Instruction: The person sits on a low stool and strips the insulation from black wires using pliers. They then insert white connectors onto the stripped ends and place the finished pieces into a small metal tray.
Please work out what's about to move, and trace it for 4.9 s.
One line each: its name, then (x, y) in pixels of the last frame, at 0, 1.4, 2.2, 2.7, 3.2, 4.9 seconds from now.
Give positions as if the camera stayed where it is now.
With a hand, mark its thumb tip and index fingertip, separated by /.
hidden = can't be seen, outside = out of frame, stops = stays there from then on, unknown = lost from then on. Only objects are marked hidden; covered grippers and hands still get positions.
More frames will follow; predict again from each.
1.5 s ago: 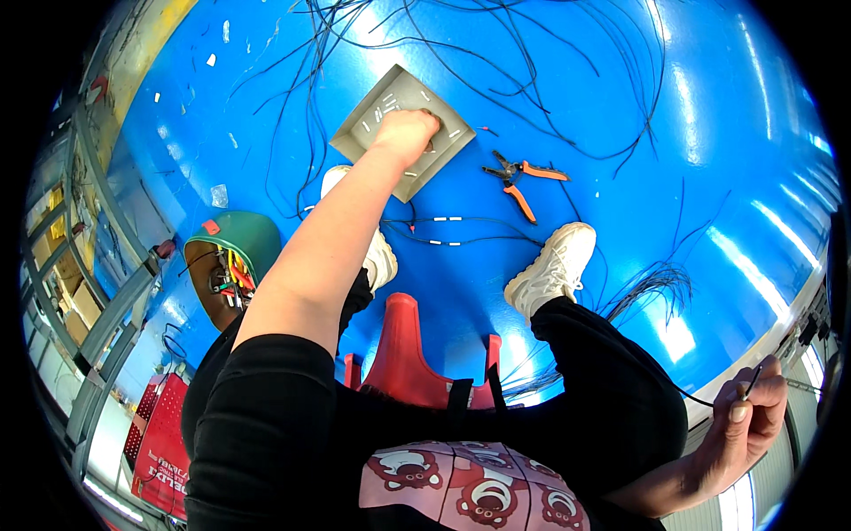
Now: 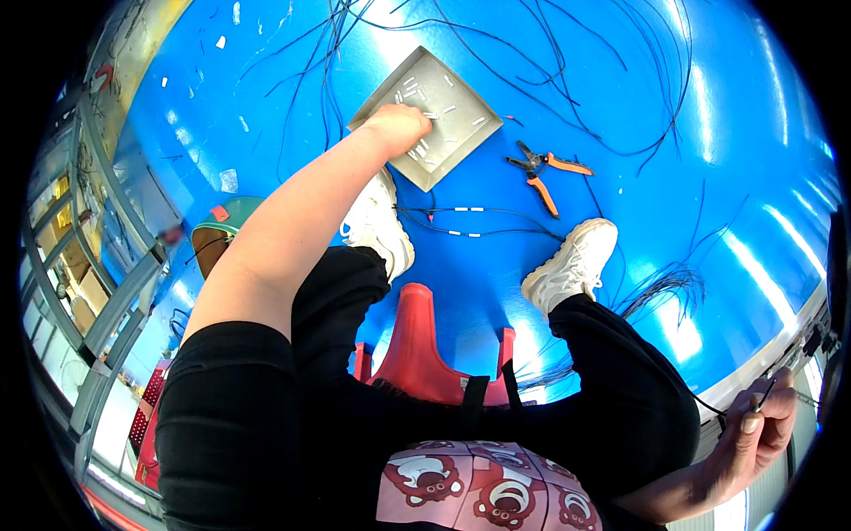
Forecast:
left hand: (406, 139)/(411, 133) (445, 136)/(446, 137) (391, 98)/(389, 100) (394, 92)/(399, 90) (396, 140)/(398, 138) (401, 154)/(402, 136)

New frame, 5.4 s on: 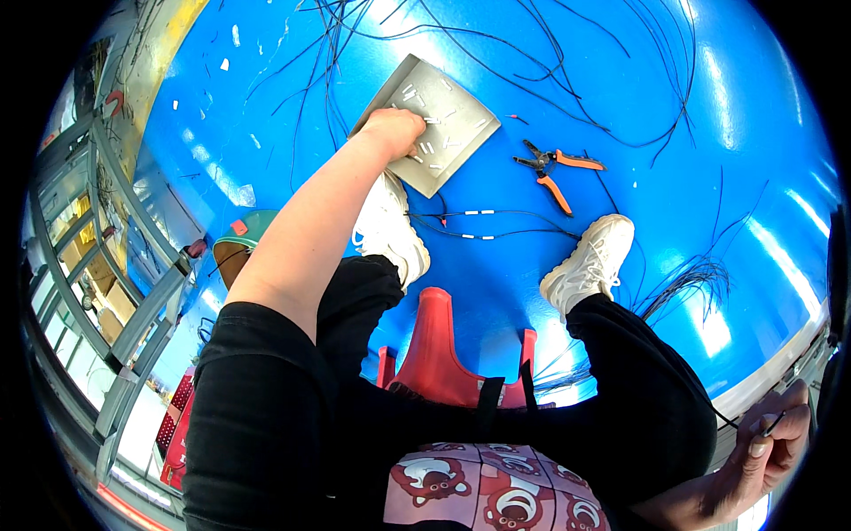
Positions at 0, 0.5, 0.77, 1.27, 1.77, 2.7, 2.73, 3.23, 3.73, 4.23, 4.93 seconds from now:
black wire: hidden hidden (728, 420) (729, 420) (730, 429) (737, 496) (741, 496) (746, 497) (739, 501) (743, 506) (747, 475)
small white wire sleeve: hidden hidden hidden hidden hidden (730, 494) (734, 493) (740, 494) (735, 497) (740, 499) (759, 459)
left hand: (410, 154)/(408, 140) (421, 163)/(420, 147) (422, 163)/(420, 148) (424, 160)/(422, 147) (434, 165)/(434, 159) unknown

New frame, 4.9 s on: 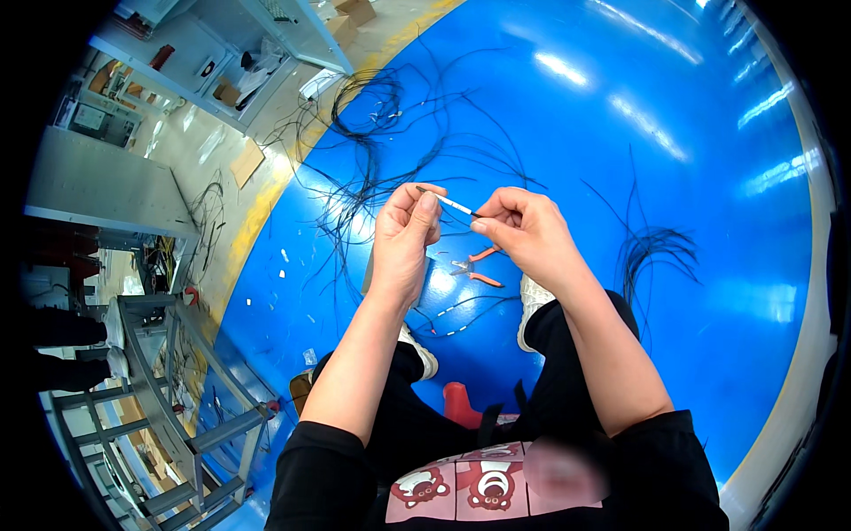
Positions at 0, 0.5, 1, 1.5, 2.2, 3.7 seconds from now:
black wire: (475, 215) (475, 217) (475, 220) (476, 221) (501, 242) (484, 221)
left hand: (431, 191)/(441, 195) (421, 186)/(428, 194) (426, 185)/(429, 194) (428, 188)/(428, 197) (440, 194)/(439, 204) (372, 191)/(374, 196)
right hand: (479, 227)/(485, 226) (478, 230)/(485, 229) (476, 231)/(482, 232) (476, 230)/(482, 233) (485, 195)/(468, 219) (504, 228)/(507, 239)

